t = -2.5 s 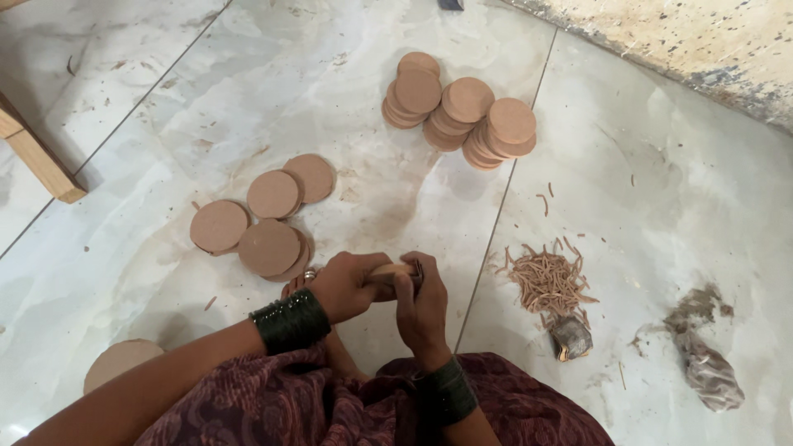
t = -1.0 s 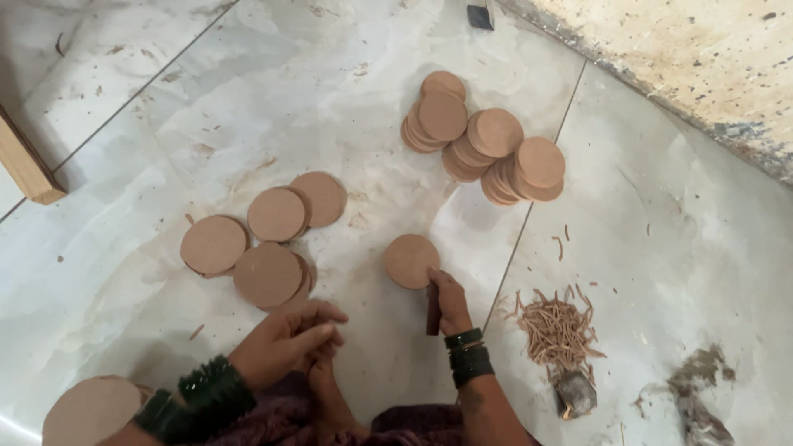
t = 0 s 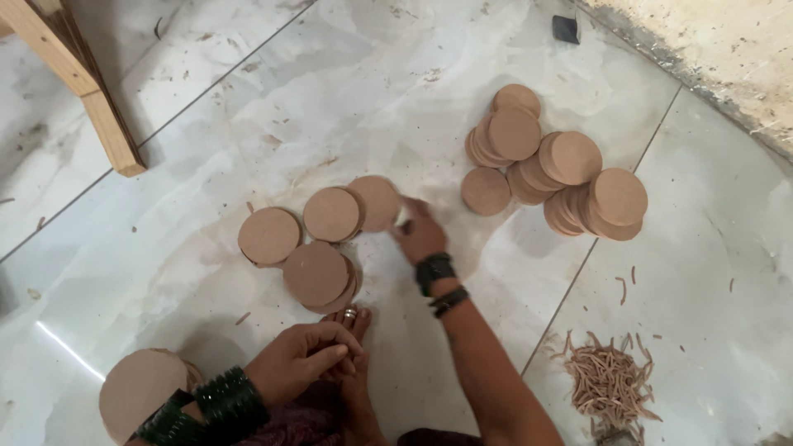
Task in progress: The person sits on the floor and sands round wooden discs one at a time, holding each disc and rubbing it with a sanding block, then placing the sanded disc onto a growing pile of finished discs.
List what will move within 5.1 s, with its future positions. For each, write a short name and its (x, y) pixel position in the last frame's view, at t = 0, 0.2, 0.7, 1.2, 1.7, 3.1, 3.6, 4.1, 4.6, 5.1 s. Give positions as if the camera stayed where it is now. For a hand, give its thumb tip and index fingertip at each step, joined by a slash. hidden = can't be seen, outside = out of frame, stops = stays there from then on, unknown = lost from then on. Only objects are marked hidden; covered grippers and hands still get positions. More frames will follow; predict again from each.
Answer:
round wooden disc: (373, 203) (371, 199) (388, 224) (391, 226) (419, 274) (487, 349) (460, 323) (445, 327) (456, 334) (481, 376)
dark maroon sanding block: (404, 225) (402, 227) (398, 231) (393, 235) (451, 329) (504, 381) (471, 327) (489, 322) (485, 342) (508, 345)
left hand: (342, 349)/(355, 358) (339, 352)/(351, 361) (356, 358)/(365, 366) (354, 364)/(364, 370) (372, 374)/(378, 376) (480, 357)/(514, 344) (466, 322)/(473, 299) (462, 315)/(458, 295) (471, 319)/(466, 305) (499, 374)/(503, 355)
right hand: (394, 229)/(406, 200) (361, 235)/(365, 203) (419, 295)/(424, 275) (379, 244)/(410, 207) (439, 291)/(446, 293) (490, 344)/(502, 329) (463, 353)/(483, 316) (479, 341)/(485, 300) (498, 329)/(483, 320) (531, 344)/(484, 326)

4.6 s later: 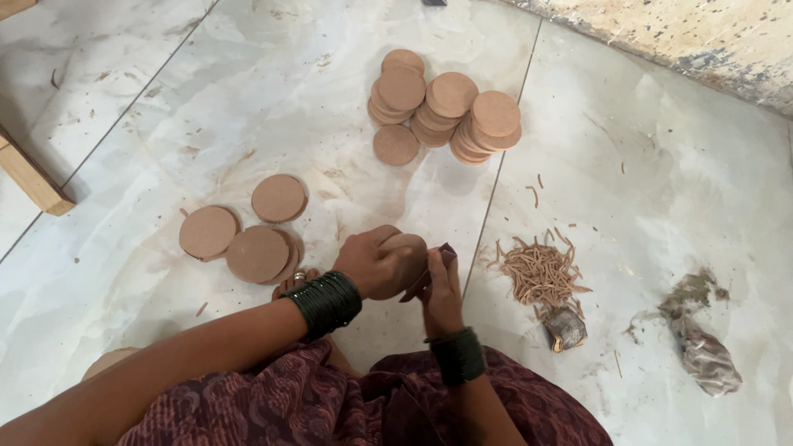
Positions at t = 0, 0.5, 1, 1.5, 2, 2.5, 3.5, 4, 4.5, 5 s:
round wooden disc: (399, 265) (424, 287) (410, 280) (404, 286) (415, 314) (390, 292) (407, 303) (405, 300) (396, 298) (418, 269)
dark maroon sanding block: (432, 270) (450, 265) (442, 275) (442, 274) (425, 270) (427, 292) (432, 278) (430, 279) (471, 283) (437, 282)
left hand: (409, 249)/(404, 241) (439, 282)/(441, 268) (426, 266)/(425, 253) (427, 263)/(405, 265) (437, 293)/(425, 279) (411, 242)/(399, 255) (431, 281)/(409, 274) (427, 285)/(406, 276) (423, 270)/(394, 277) (420, 268)/(416, 252)
right hand: (439, 255)/(426, 253) (468, 257)/(426, 255) (457, 258)/(431, 256) (462, 253)/(427, 255) (442, 260)/(416, 269) (430, 258)/(409, 264) (448, 253)/(417, 263) (440, 258)/(408, 271) (480, 250)/(454, 241) (468, 250)/(435, 247)

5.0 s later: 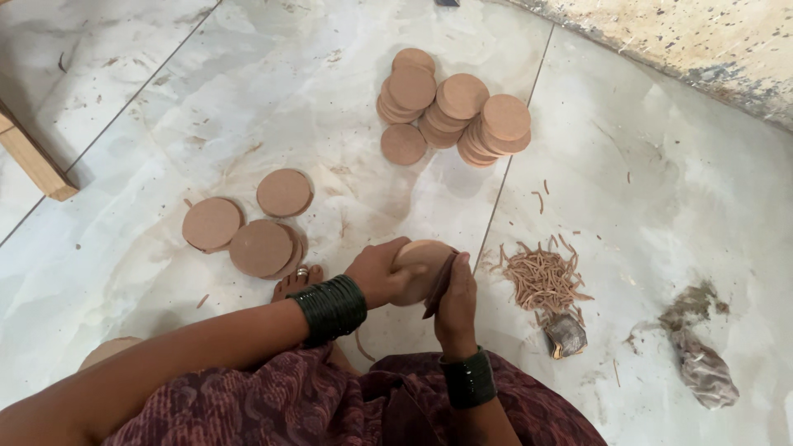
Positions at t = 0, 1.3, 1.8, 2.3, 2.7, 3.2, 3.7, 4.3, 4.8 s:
round wooden disc: (421, 270) (407, 286) (422, 302) (420, 288) (409, 275) (413, 281) (413, 268) (417, 268) (409, 261)
dark maroon sanding block: (440, 284) (442, 288) (440, 288) (445, 288) (440, 291) (447, 285) (442, 293) (435, 294) (458, 282)
left hand: (423, 269)/(419, 253) (421, 292)/(400, 277) (430, 313)/(429, 291) (434, 287)/(412, 276) (420, 254)/(416, 251) (421, 256)/(418, 256) (417, 244)/(415, 247) (418, 260)/(414, 249) (417, 265)/(414, 248)
right hand: (473, 253)/(439, 248) (463, 253)/(428, 264) (456, 250)/(430, 268) (465, 252)/(435, 266) (472, 255)/(431, 252) (470, 253)/(436, 254) (463, 255)/(428, 255) (465, 260)/(432, 254) (488, 254)/(452, 241)

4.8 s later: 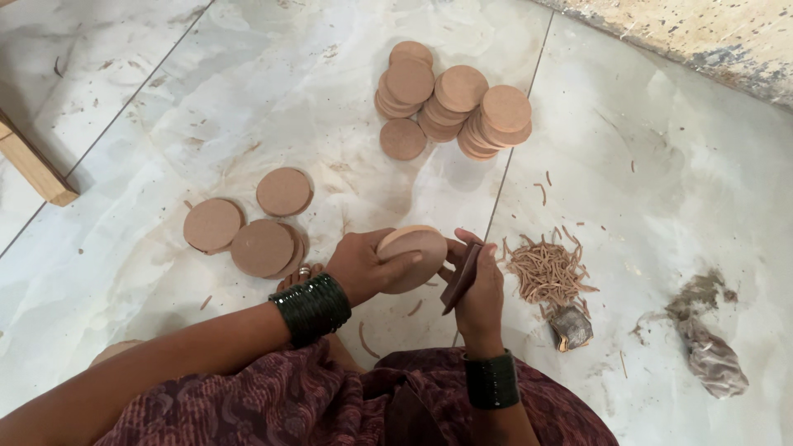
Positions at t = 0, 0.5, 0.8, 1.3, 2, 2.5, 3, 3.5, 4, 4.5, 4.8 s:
round wooden disc: (411, 258) (429, 278) (421, 288) (419, 281) (425, 287) (423, 277) (419, 276) (426, 273) (421, 295) (417, 289) (415, 279)
dark maroon sanding block: (461, 278) (445, 294) (440, 289) (430, 294) (451, 283) (444, 282) (439, 284) (467, 272) (438, 295) (437, 282) (433, 277)
left hand: (420, 261)/(416, 244) (433, 289)/(422, 271) (425, 299)/(411, 285) (426, 289)/(412, 277) (428, 310)/(421, 295) (419, 296)/(410, 291) (421, 295)/(410, 291) (423, 291)/(418, 278) (428, 314)/(419, 301) (415, 300)/(406, 293) (416, 287)/(408, 284)
right hand: (491, 248)/(455, 236) (466, 248)/(440, 259) (460, 247)/(433, 270) (453, 248)/(424, 261) (475, 261)/(453, 261) (479, 257)/(447, 256) (460, 259)/(432, 251) (501, 251)/(464, 238) (457, 269)/(441, 272) (457, 255)/(426, 267) (452, 261)/(428, 260)

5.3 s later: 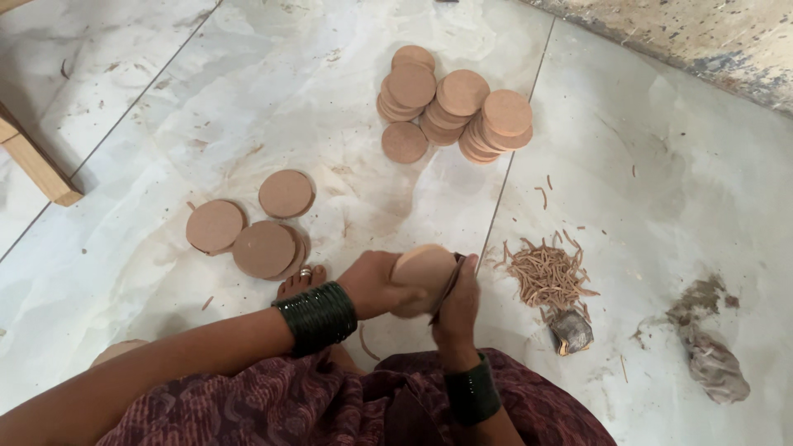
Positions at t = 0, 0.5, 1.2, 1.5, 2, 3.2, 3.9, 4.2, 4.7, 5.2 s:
round wooden disc: (423, 278) (420, 292) (409, 281) (395, 275) (400, 295) (411, 277) (420, 283) (409, 296) (410, 296) (413, 287)
dark maroon sanding block: (447, 287) (442, 281) (429, 285) (415, 297) (434, 296) (443, 291) (446, 286) (427, 289) (435, 284) (437, 285)
left hand: (422, 292)/(420, 270) (416, 301)/(409, 295) (414, 281)/(411, 265) (395, 245)/(404, 232) (423, 273)/(413, 268) (403, 253)/(402, 265) (414, 295)/(413, 280) (405, 310)/(404, 297) (396, 299)/(402, 286) (390, 290)/(402, 278)
right hand: (471, 260)/(437, 257) (457, 251)/(426, 267) (451, 256)/(413, 259) (436, 262)/(403, 262) (456, 263)/(422, 269) (449, 257)/(433, 259) (474, 254)/(447, 258) (442, 261)/(427, 272) (455, 256)/(429, 274) (461, 252)/(429, 259)

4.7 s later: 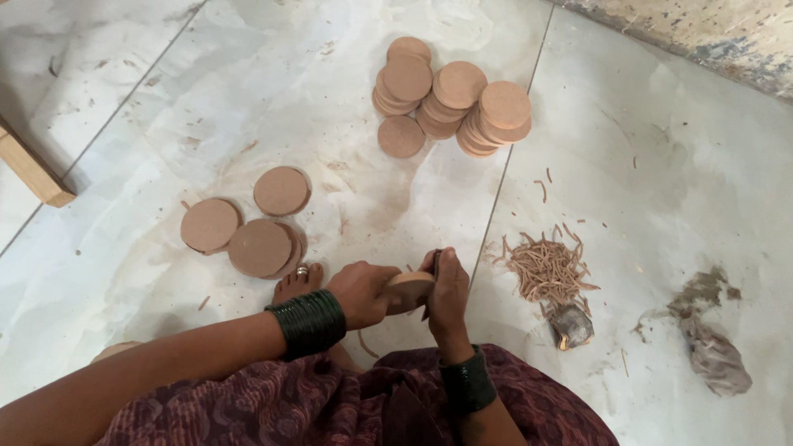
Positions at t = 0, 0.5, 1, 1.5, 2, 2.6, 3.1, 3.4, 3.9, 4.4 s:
round wooden disc: (409, 292) (411, 283) (416, 303) (424, 332) (419, 263) (406, 133) stops
dark maroon sanding block: (434, 280) (436, 281) (438, 294) (435, 311) (440, 284) (437, 191) (337, 194) (354, 210) (383, 237) (471, 255)
round wooden disc: (280, 191) (280, 191) (280, 191) (280, 191) (280, 191) (280, 191) (280, 191) (284, 189) (305, 196) (305, 196)
left hand: (395, 295)/(401, 282) (389, 287)/(401, 274) (403, 308)/(414, 295) (404, 335)/(420, 330) (386, 290)/(421, 275) (382, 332)/(400, 311) (381, 342)/(392, 327) (363, 354)/(370, 337) (364, 369)/(362, 343) (360, 372)/(354, 343)
right hand: (453, 252)/(428, 270) (460, 248)/(427, 255) (439, 254)/(426, 271) (424, 267)/(404, 283) (441, 243)/(423, 242) (439, 145)/(432, 155) (325, 196)/(323, 168) (287, 211)/(270, 184) (366, 251)/(360, 230) (453, 268)/(456, 245)

